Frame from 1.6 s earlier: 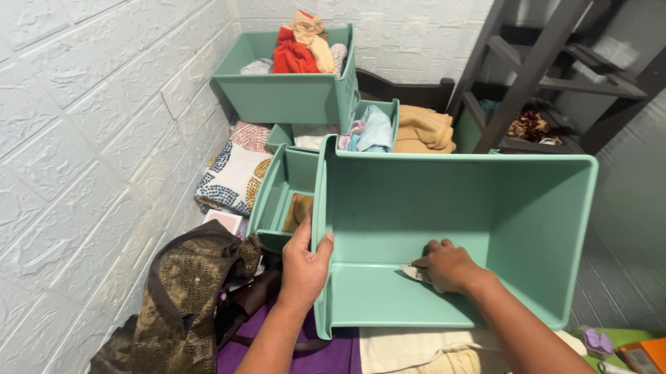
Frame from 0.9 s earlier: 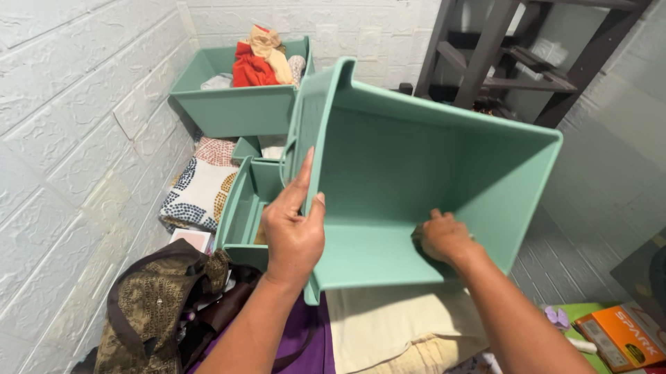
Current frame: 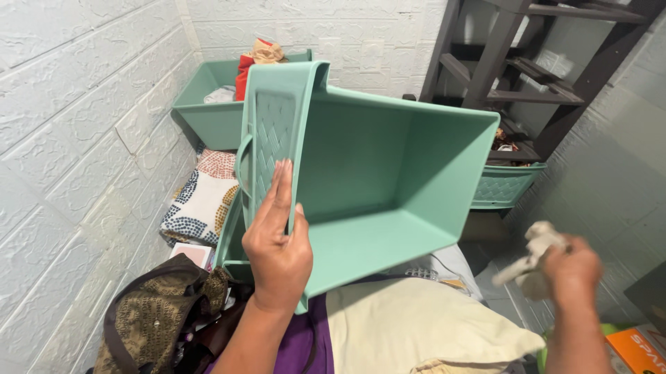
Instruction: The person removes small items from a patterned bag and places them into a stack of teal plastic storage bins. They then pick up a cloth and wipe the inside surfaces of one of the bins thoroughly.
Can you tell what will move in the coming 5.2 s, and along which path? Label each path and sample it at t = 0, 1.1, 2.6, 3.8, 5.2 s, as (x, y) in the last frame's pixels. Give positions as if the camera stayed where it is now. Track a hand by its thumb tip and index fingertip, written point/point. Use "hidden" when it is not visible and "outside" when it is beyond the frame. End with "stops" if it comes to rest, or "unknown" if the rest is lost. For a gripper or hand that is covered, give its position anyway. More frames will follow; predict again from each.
empty teal plastic storage bin: (359, 179) (418, 246) (417, 250) (410, 254) (411, 252)
off-white wiping cloth: (534, 260) (355, 275) (387, 202) (420, 239) (412, 259)
left hand: (297, 209)/(286, 162) (307, 266)/(290, 229) (309, 284)/(291, 232) (304, 287)/(282, 238) (305, 286)/(282, 239)
right hand: (552, 246)/(559, 237) (367, 277)/(359, 274) (378, 228)/(401, 202) (433, 218)/(423, 216) (411, 272)/(409, 272)

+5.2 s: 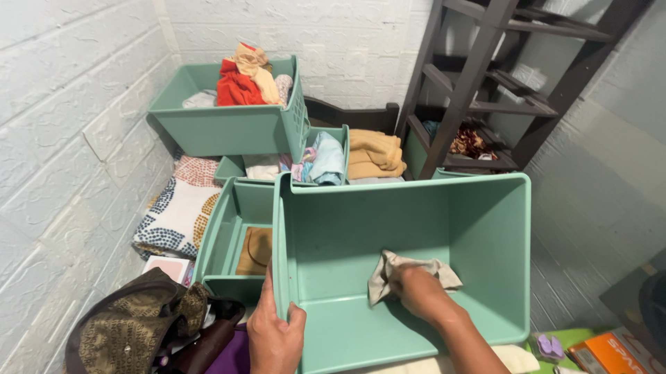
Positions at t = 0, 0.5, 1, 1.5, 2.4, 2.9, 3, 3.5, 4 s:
off-white wiping cloth: (401, 274) (403, 277) (418, 253) (406, 265) (414, 260) (409, 264) (356, 273) (402, 273) (304, 250)
right hand: (400, 288)/(398, 287) (426, 244)/(424, 244) (452, 212)/(450, 205) (421, 201)/(428, 189) (429, 202)/(430, 189) (356, 242)/(340, 220) (353, 259)/(344, 250) (395, 270)/(418, 244) (314, 224)/(315, 201)

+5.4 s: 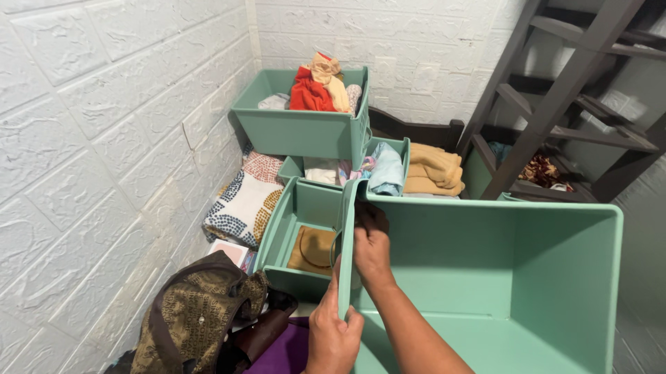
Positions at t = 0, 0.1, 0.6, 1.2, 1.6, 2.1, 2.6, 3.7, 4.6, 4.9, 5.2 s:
off-white wiping cloth: (356, 278) (357, 276) (362, 264) (367, 280) (373, 266) (386, 280) (358, 275) (361, 282) (373, 283) (359, 290) (356, 303)
right hand: (357, 224)/(355, 206) (354, 222)/(352, 205) (346, 225)/(348, 226) (364, 241)/(365, 232) (385, 232)/(381, 229) (402, 234)/(404, 234) (362, 223)/(356, 211) (356, 232)/(356, 211) (360, 237)/(359, 232) (363, 296)/(357, 283) (364, 328)/(362, 322)

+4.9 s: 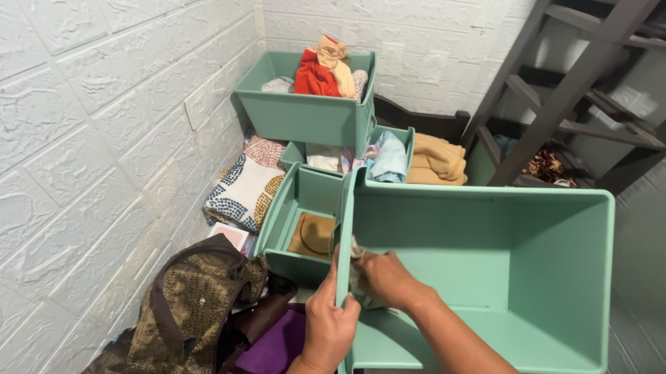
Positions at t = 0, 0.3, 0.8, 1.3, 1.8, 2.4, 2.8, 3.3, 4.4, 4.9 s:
empty teal plastic storage bin: (470, 278) (470, 280) (480, 283) (482, 285) (480, 284) (479, 281) (480, 286) (474, 286) (543, 226) (549, 256)
off-white wiping cloth: (359, 276) (356, 289) (414, 268) (409, 283) (379, 295) (394, 285) (425, 294) (494, 289) (480, 268) (450, 315)
left hand: (347, 300)/(336, 248) (346, 298)/(334, 245) (351, 292)/(339, 240) (353, 291)/(342, 242) (352, 291)/(341, 242) (350, 293)/(340, 245) (351, 296)/(341, 248) (352, 294)/(341, 255) (431, 148)/(481, 115) (476, 172)/(523, 147)
right hand: (363, 282)/(358, 270) (363, 313)/(361, 308) (424, 238)/(437, 228) (361, 298)/(361, 288) (378, 298)/(376, 294) (365, 310)/(357, 302) (454, 308)/(428, 307) (513, 287)/(502, 272) (489, 259)/(493, 232) (460, 323)/(446, 304)

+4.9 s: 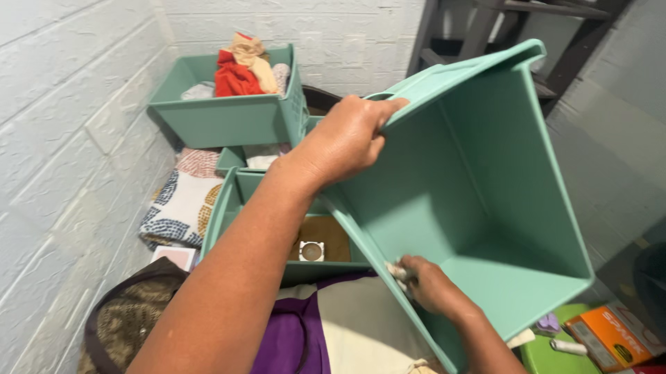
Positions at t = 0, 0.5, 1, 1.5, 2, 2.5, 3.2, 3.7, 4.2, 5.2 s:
empty teal plastic storage bin: (453, 203) (460, 198) (454, 193) (451, 192) (450, 193) (452, 198) (453, 202) (466, 202) stops
off-white wiping cloth: (400, 276) (432, 230) (412, 269) (453, 239) (487, 213) (484, 272) (470, 275) (475, 312) outside (462, 267)
left hand: (379, 137)/(415, 105) (399, 128)/(419, 91) (379, 137)/(403, 96) (378, 136)/(399, 97) (381, 134)/(404, 97) (391, 137)/(414, 102) (391, 142)/(416, 107) (411, 136)/(437, 104) (416, 133)/(443, 103) (415, 135)/(444, 106)
right hand: (409, 282)/(396, 267) (438, 242)/(432, 221) (428, 272)/(415, 261) (472, 219)/(477, 219) (480, 222)/(494, 213) (424, 284)/(422, 274) (420, 295)/(401, 291) (477, 354)/(465, 362) outside/(584, 368) (465, 262)/(464, 250)

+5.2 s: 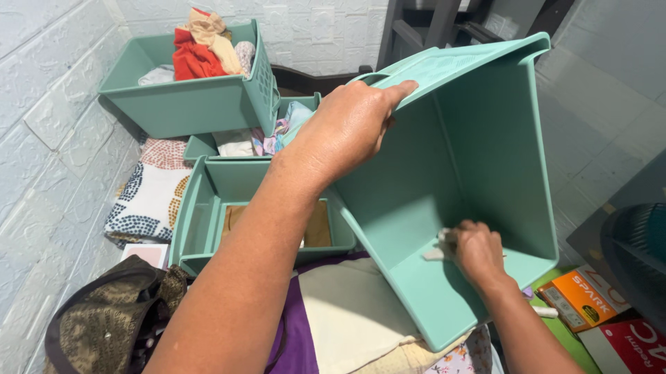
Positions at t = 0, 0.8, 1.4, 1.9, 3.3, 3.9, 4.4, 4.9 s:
empty teal plastic storage bin: (445, 185) (446, 190) (444, 190) (435, 188) (417, 186) (423, 187) stops
off-white wiping cloth: (442, 246) (433, 236) (426, 229) (413, 247) hidden hidden (341, 218) (404, 240)
left hand: (385, 117)/(413, 83) (383, 121)/(411, 85) (378, 124)/(406, 86) (345, 140)/(379, 85) (323, 126)/(339, 100) (304, 160)/(349, 94) (309, 160)/(356, 90) (310, 160)/(353, 92)
right hand: (445, 241)/(443, 229) (404, 292)/(401, 293) (434, 211)/(436, 209) (412, 225)/(405, 217) (304, 168)/(295, 155) (290, 175)/(285, 154) (341, 225)/(333, 217) (409, 232)/(402, 224)

